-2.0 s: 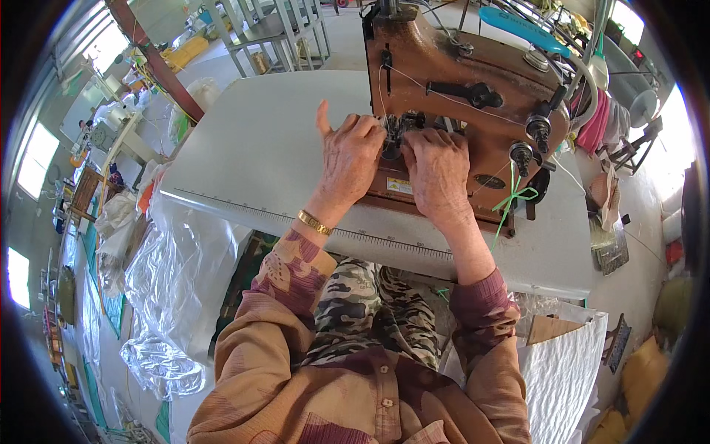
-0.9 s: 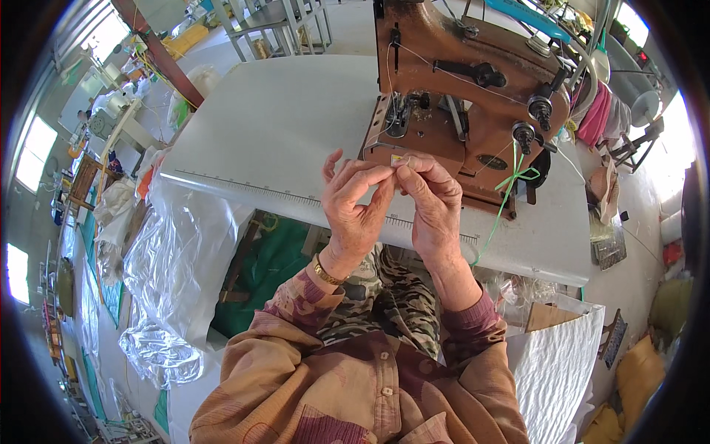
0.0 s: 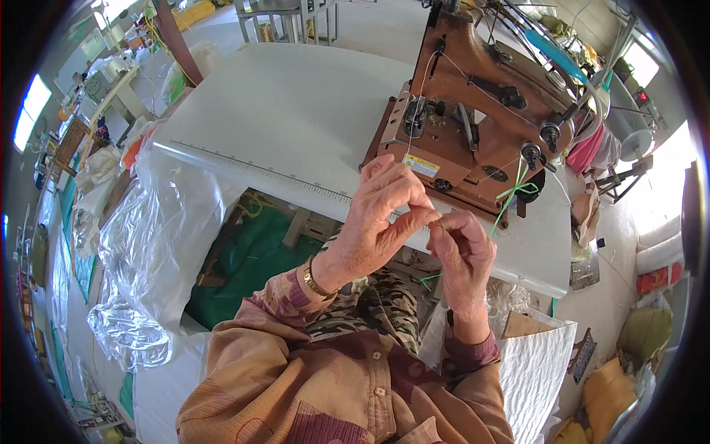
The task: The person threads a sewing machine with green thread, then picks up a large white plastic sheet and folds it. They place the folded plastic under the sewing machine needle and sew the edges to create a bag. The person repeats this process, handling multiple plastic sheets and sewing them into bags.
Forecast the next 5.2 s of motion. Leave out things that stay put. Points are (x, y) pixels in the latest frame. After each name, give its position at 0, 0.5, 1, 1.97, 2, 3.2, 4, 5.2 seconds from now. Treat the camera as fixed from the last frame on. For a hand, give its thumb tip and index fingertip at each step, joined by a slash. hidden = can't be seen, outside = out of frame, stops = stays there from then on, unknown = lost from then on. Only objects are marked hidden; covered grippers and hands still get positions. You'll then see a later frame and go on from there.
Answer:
white sewing thread: (409, 150) (413, 140) (428, 142) (431, 146) (431, 146) (433, 141) (434, 137) (406, 114)
left hand: (435, 215)/(425, 207) (364, 100)/(368, 112) (391, 83)/(393, 95) (382, 79)/(384, 92) (382, 79)/(384, 92) (391, 86)/(389, 95) (418, 114)/(423, 108) (332, 88)/(334, 87)
right hand: (432, 230)/(434, 231) (447, 150)/(452, 150) (435, 144)/(439, 142) (436, 139)/(440, 139) (436, 139)/(440, 138) (434, 139)/(439, 138) (436, 127)/(438, 123) (437, 119)/(440, 121)

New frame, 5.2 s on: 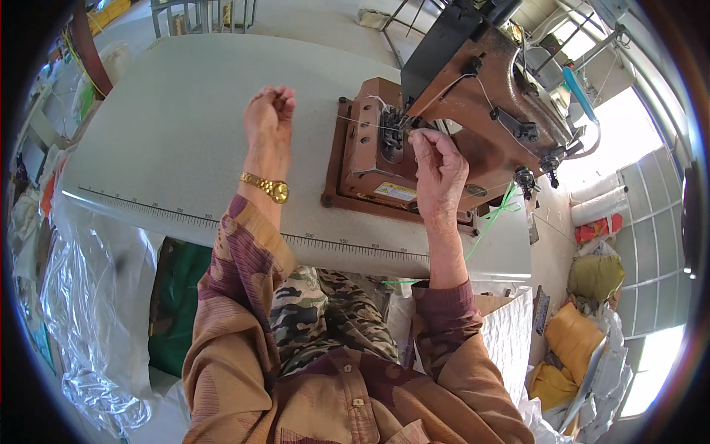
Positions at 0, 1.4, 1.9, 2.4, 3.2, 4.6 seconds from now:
white woven plastic sack: (133, 300) (128, 332) (131, 313) (122, 282) (143, 385) (231, 341)
left hand: (269, 91)/(271, 89) (158, 319)/(156, 316) (138, 283)/(135, 275) (101, 266)/(103, 270) (198, 345)/(194, 344) (338, 341)/(332, 337)
right hand: (418, 135)/(416, 135) (287, 225)/(287, 206) (284, 231)/(286, 215) (285, 230)/(286, 217) (217, 308)/(196, 305) (350, 326)/(347, 330)

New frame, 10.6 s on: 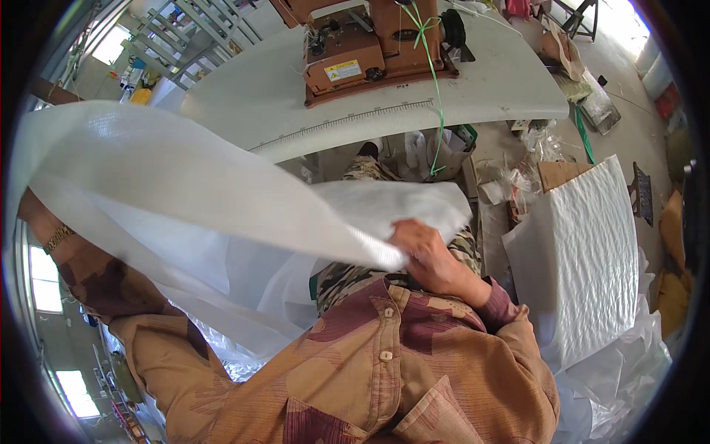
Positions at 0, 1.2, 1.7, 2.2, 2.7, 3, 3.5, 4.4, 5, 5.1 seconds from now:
white woven plastic sack: (222, 200) (283, 232) (290, 238) (290, 240) (272, 238) (265, 277) (287, 229) stops
clear plastic liner bag: hidden (186, 293) (194, 291) (174, 289) (155, 323) (152, 330) (168, 285) (239, 250) (206, 240) (184, 238)
right hand: (393, 275)/(388, 251) (260, 140)/(253, 134) (258, 138)/(255, 130) (256, 138)/(253, 131) (238, 146)/(229, 139) (204, 230)/(190, 217) (351, 109)/(345, 102) (308, 195)/(297, 183) (243, 179)/(201, 168) (255, 190)/(225, 187)

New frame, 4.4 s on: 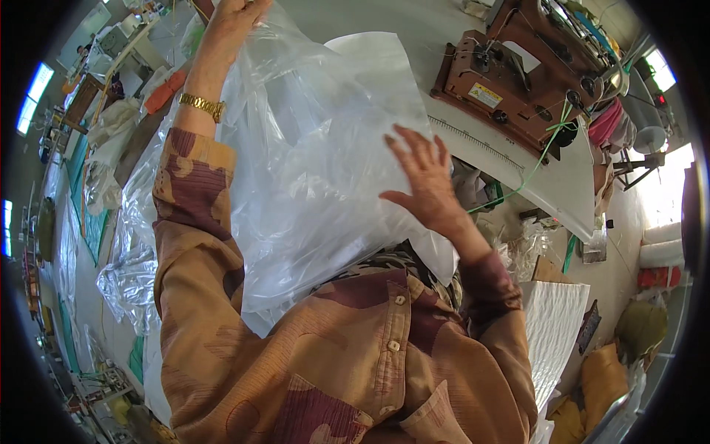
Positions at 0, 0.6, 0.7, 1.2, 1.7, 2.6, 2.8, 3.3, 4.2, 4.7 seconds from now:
white woven plastic sack: (361, 166) (361, 166) (361, 166) (361, 166) (361, 166) (361, 166) (361, 166) (361, 166) (369, 180) (404, 220)
clear plastic liner bag: (305, 178) (299, 147) (329, 137) (379, 115) (329, 169) (347, 202) (364, 222) (365, 201) (385, 251) (373, 243)
left hand: (270, 1)/(271, 8) outside outside outside (212, 32)/(207, 45) (235, 105)/(247, 57) (370, 240)/(385, 196) (293, 92)/(286, 93) (392, 250)/(394, 242) (391, 170)/(392, 177)
right hand: (403, 173)/(403, 156) (377, 117)/(361, 73) (353, 130)/(328, 104) (448, 227)/(442, 215) (406, 135)/(408, 114) (391, 247)/(426, 248) (398, 231)/(405, 236) (470, 291)/(420, 291) (397, 210)/(392, 200) (370, 350)/(370, 334)

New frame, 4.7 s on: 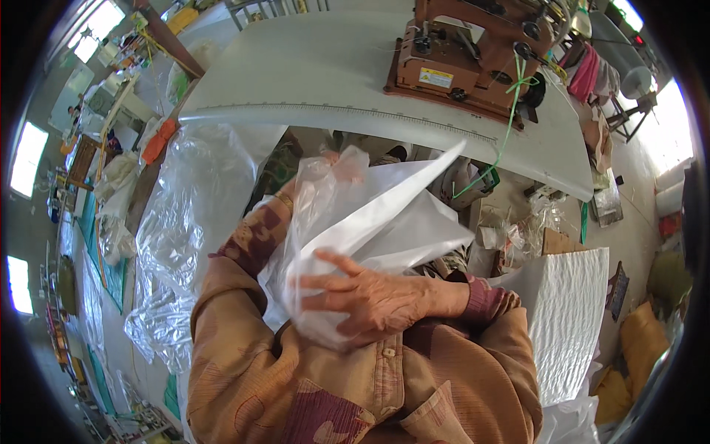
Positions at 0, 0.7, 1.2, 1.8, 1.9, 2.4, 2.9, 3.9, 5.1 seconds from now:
white woven plastic sack: (372, 216) (359, 196) (398, 178) (397, 173) (396, 169) (394, 169) (404, 166) (416, 171) (428, 170)
clear plastic liner bag: (322, 239) (337, 255) (386, 194) (355, 188) (361, 186) (374, 179) (399, 173) (400, 170) (405, 180)
left hand: (356, 172)/(361, 179) (278, 59)/(280, 61) (357, 83)/(348, 85) (356, 66)/(342, 74) (357, 65)/(347, 75) (359, 64)/(346, 65) (427, 93)/(425, 92) (403, 63)/(404, 55) (410, 67)/(400, 65)
right hand: (355, 347)/(355, 332) (462, 360)/(473, 329) (466, 241)/(472, 236) (373, 242)/(368, 236) (389, 196)/(384, 191) (439, 77)/(442, 71) (436, 62)/(425, 70) (469, 65)/(444, 74) (489, 56)/(485, 70)

